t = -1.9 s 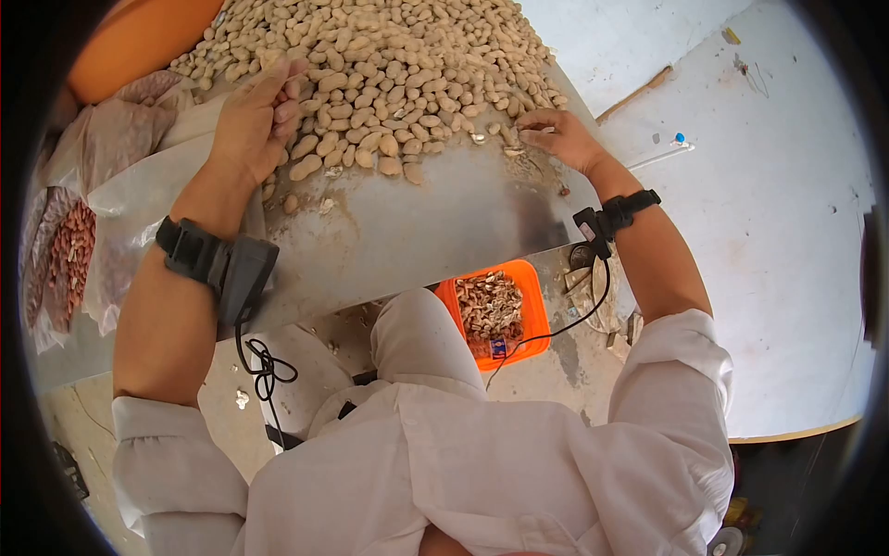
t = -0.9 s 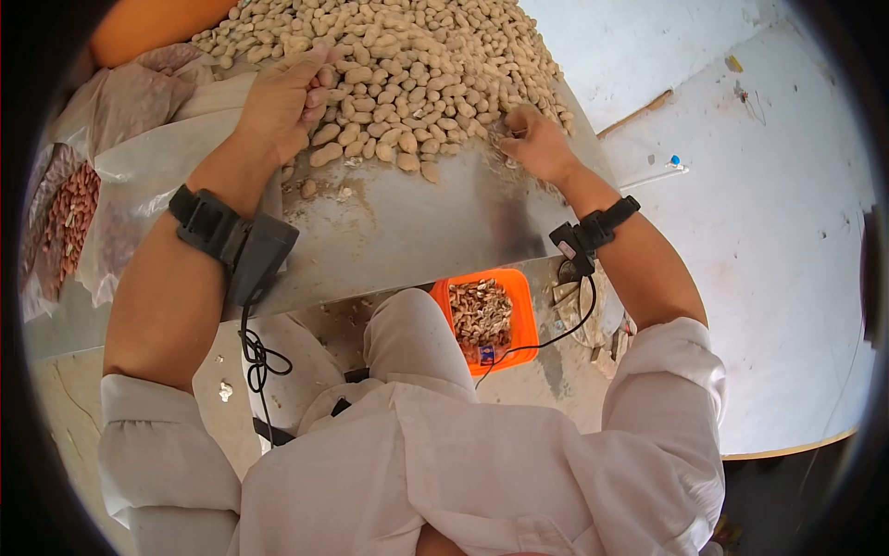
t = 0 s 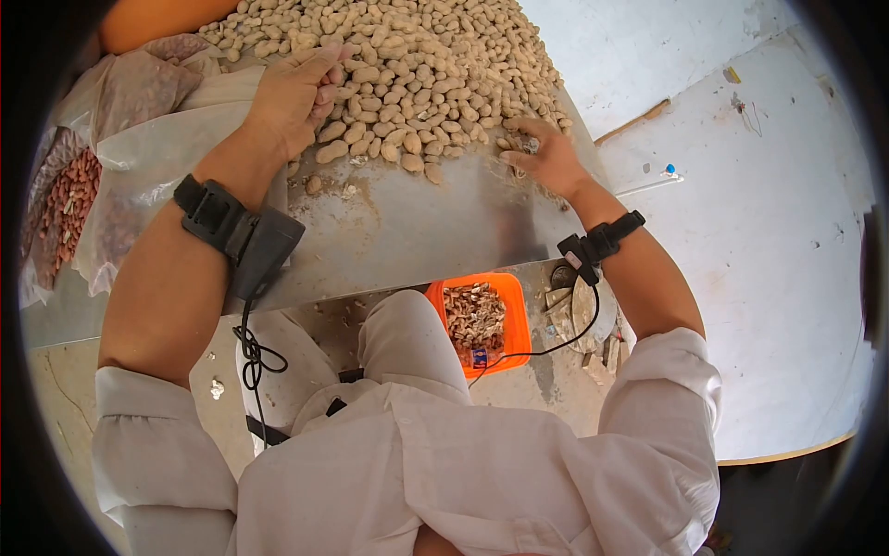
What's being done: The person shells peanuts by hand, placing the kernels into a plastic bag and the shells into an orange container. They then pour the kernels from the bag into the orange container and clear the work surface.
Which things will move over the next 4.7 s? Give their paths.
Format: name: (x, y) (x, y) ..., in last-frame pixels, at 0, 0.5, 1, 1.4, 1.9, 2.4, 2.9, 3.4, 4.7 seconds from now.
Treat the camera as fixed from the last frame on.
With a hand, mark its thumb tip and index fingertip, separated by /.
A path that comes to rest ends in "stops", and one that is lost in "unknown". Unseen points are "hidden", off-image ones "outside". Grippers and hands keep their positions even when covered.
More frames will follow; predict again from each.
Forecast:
bunch of peanut shell scraps: (525, 143) (531, 170) (523, 159) (527, 150) (528, 171) (544, 176) (571, 204) (598, 277) hidden
right hand: (508, 153)/(514, 130) (533, 171)/(534, 160) (520, 146)/(512, 121) (534, 149)/(519, 138) (517, 177)/(521, 159) (544, 181)/(545, 173) (568, 208)/(571, 201) (598, 283)/(603, 277) (494, 124)/(494, 119)

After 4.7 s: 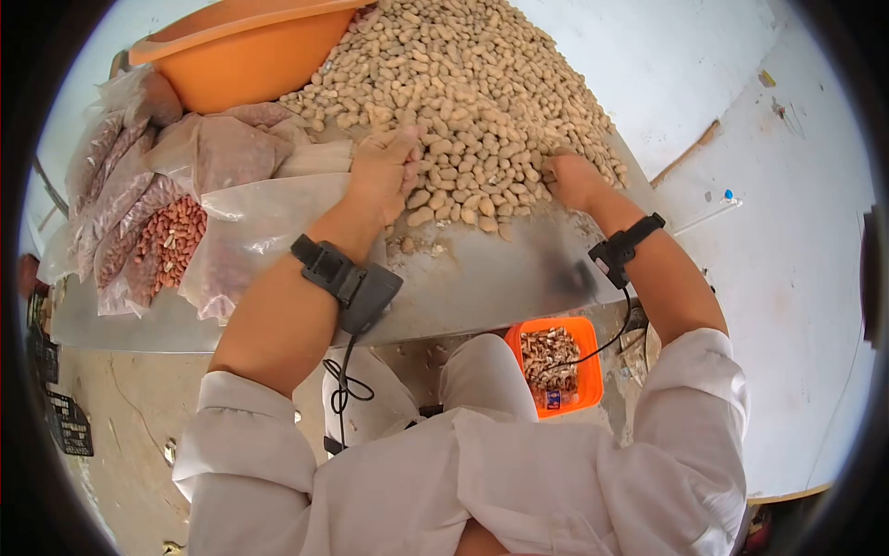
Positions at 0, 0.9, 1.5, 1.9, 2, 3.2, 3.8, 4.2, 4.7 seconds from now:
peanut pod: (551, 170) (440, 133) (445, 152) (446, 149) (449, 148) (447, 142) (452, 143) (451, 148) (440, 154)
left hand: (415, 127)/(425, 134) (431, 132)/(439, 130) (444, 151)/(448, 153) (443, 146)/(447, 151) (446, 145)/(450, 151) (443, 148)/(448, 158) (445, 147)/(455, 153) (445, 150)/(452, 162) (435, 158)/(434, 166)
right hand: (554, 182)/(553, 178) (456, 137)/(457, 132) (451, 163)/(447, 157) (452, 158)/(451, 162) (455, 157)/(452, 161) (462, 149)/(452, 131) (465, 148)/(449, 133) (462, 152)/(449, 138) (449, 163)/(446, 148)

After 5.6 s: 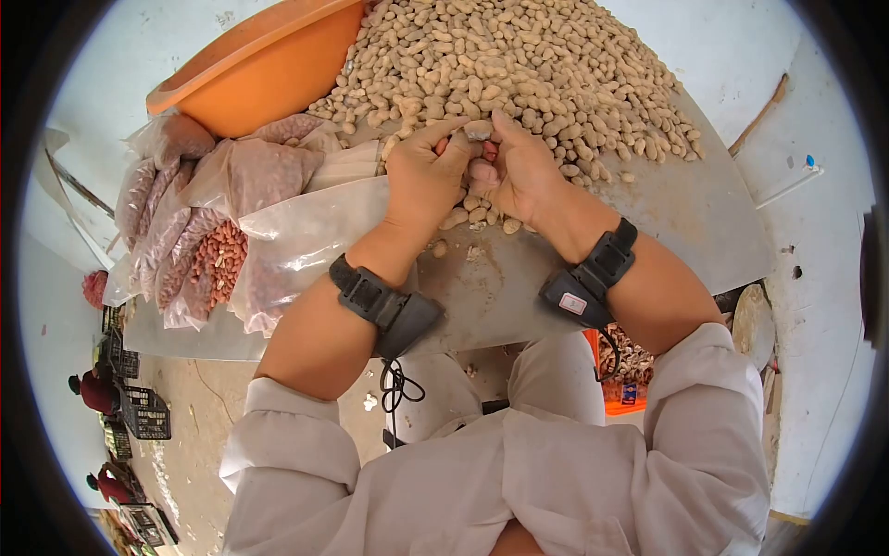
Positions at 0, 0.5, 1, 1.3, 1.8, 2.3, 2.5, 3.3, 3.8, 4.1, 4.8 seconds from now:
clear plastic bag: (299, 242) (299, 242) (299, 242) (299, 242) (299, 242) (299, 242) (299, 242) (352, 268) (329, 245) (298, 245) (165, 274)
peanut pod: (476, 129) (479, 117) (681, 221) hidden hidden hidden hidden hidden hidden hidden hidden
handful of red peanut kernels: (443, 146) hidden hidden hidden (393, 143) (451, 179) (470, 192) (476, 209) (383, 179) (318, 172) (215, 331)
left hand: (461, 136)/(467, 124) (459, 134)/(469, 128) (425, 118)/(447, 135) (422, 117)/(447, 132) (369, 112)/(402, 117) (496, 151)/(483, 164) (469, 113)/(487, 133) (417, 241)/(405, 229) (332, 200)/(332, 193) (281, 194)/(282, 189) (119, 185)/(131, 185)
right hand: (490, 118)/(475, 132) (498, 110)/(495, 119) (698, 213)/(682, 214) (712, 336)/(713, 331) (485, 94)/(464, 108) (488, 142)/(448, 136) (498, 158)/(464, 156) (508, 169)/(481, 181) (403, 125)/(364, 148) (307, 118)/(292, 146) (161, 229)/(160, 211)

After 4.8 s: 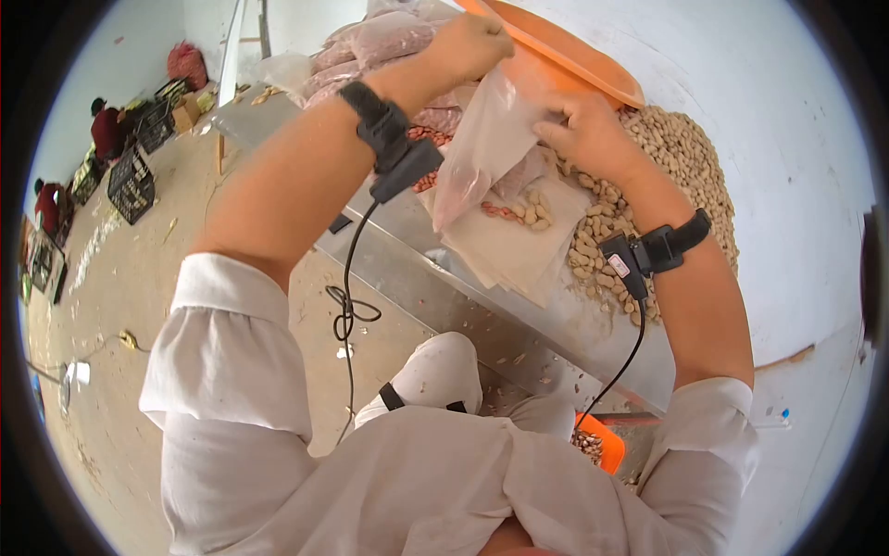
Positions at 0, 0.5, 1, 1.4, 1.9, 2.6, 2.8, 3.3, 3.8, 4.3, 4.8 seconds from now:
clear plastic bag: (486, 139) (515, 176) (506, 219) (489, 195) stops
peanut pod: hidden hidden hidden hidden hidden hidden hidden hidden (640, 233) (667, 234) (650, 241)
left hand: (508, 50)/(500, 57) (556, 144)/(558, 148) (581, 200)/(582, 187) (752, 194)/(723, 192) (778, 233)/(754, 223) (777, 317)/(806, 300) (756, 246)/(758, 214) (645, 157)/(658, 175) (626, 189)/(636, 201) (656, 234)/(659, 228) (652, 238)/(651, 239)
right hand: (541, 127)/(541, 115) (534, 215)/(544, 215) (620, 257)/(618, 239) (758, 211)/(739, 190) (797, 271)/(776, 248) (721, 303)/(726, 289) (754, 284)/(768, 250) (670, 277)/(667, 260) (647, 243)/(644, 238) (677, 233)/(670, 225) (651, 248)/(650, 243)

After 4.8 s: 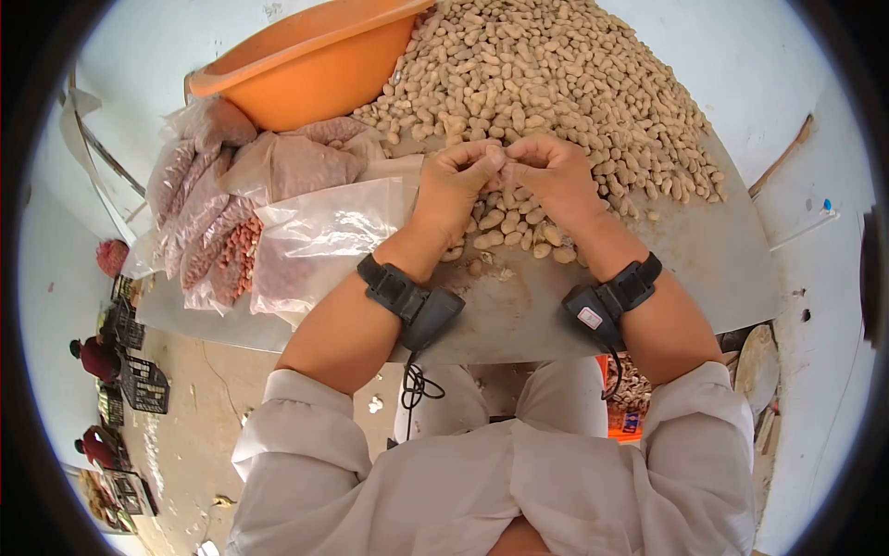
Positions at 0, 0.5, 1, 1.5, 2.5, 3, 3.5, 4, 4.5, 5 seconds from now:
peanut pod: (501, 156) (503, 171) (505, 167) (511, 150) (443, 143) hidden hidden hidden hidden hidden
peanut pod: hidden hidden hidden hidden (506, 175) (503, 158) (504, 153) (507, 151) (516, 153) (500, 153)
left hand: (499, 152)/(505, 151) (503, 168)/(508, 179) (503, 162)/(508, 173) (501, 162)/(506, 152) (429, 130)/(439, 128) (498, 154)/(496, 160) (507, 167)/(508, 162) (507, 168)/(509, 172) (512, 166)/(515, 150) (501, 153)/(499, 163)
right hand: (507, 165)/(506, 157) (503, 178)/(486, 163) (504, 175)/(490, 160) (518, 155)/(507, 147) (512, 182)/(509, 172) (519, 172)/(511, 157) (508, 156)/(501, 156) (514, 150)/(506, 155) (530, 148)/(518, 151) (507, 157)/(497, 156)

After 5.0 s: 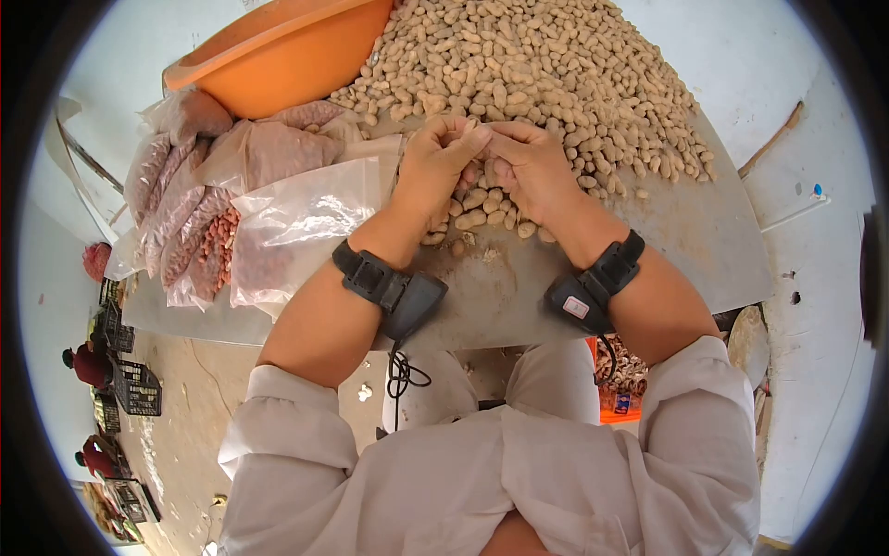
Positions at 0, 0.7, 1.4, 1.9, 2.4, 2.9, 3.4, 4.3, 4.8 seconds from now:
peanut pod: (481, 129) (433, 149) hidden hidden hidden hidden hidden hidden hidden
peanut pod: hidden (486, 157) (486, 134) (479, 130) (477, 129) (489, 125) (502, 119) (493, 114) (498, 112)
left hand: (482, 129)/(479, 140) (425, 110)/(430, 126) (486, 140)/(487, 125) (478, 134)/(480, 129) (474, 131)/(474, 130) (478, 129)/(477, 126) (487, 138)/(494, 114) (479, 128)/(483, 131) (490, 139)/(491, 131)
right hand: (488, 133)/(478, 132) (508, 177)/(495, 163) (495, 141)/(487, 147) (486, 146)/(480, 142) (485, 139)/(481, 141) (500, 126)/(495, 142) (516, 114)/(503, 130) (490, 127)/(484, 135) (500, 118)/(500, 135)

